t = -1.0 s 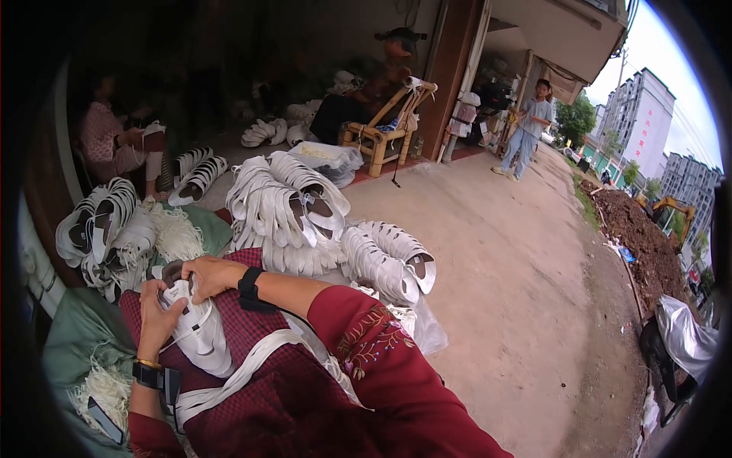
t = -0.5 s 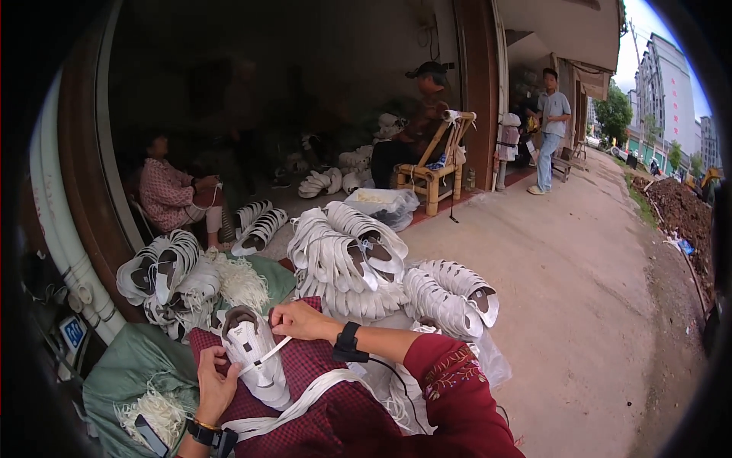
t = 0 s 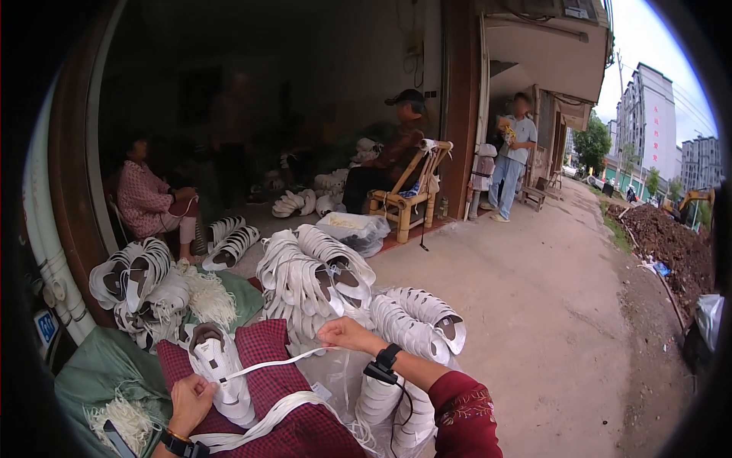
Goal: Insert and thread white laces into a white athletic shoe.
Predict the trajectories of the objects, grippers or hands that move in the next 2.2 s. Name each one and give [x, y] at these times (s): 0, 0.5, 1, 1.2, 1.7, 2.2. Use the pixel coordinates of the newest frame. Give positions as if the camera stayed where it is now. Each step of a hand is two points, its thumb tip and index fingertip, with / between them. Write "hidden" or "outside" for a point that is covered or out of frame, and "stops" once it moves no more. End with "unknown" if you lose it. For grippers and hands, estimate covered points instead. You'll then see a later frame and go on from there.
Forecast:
flat white shoelace: [257, 366] [255, 366] [252, 370] [253, 365] [243, 371] [241, 368]
left hand: [213, 388]/[205, 391] [216, 385]/[209, 388] [211, 386]/[206, 389] [205, 374]/[201, 377] [207, 365]/[194, 343] [216, 345]/[203, 343]
right hand: [317, 336]/[316, 337] [420, 186]/[411, 188] [310, 284]/[305, 285] [274, 349]/[271, 345] [237, 358]/[240, 341] [226, 346]/[225, 330]

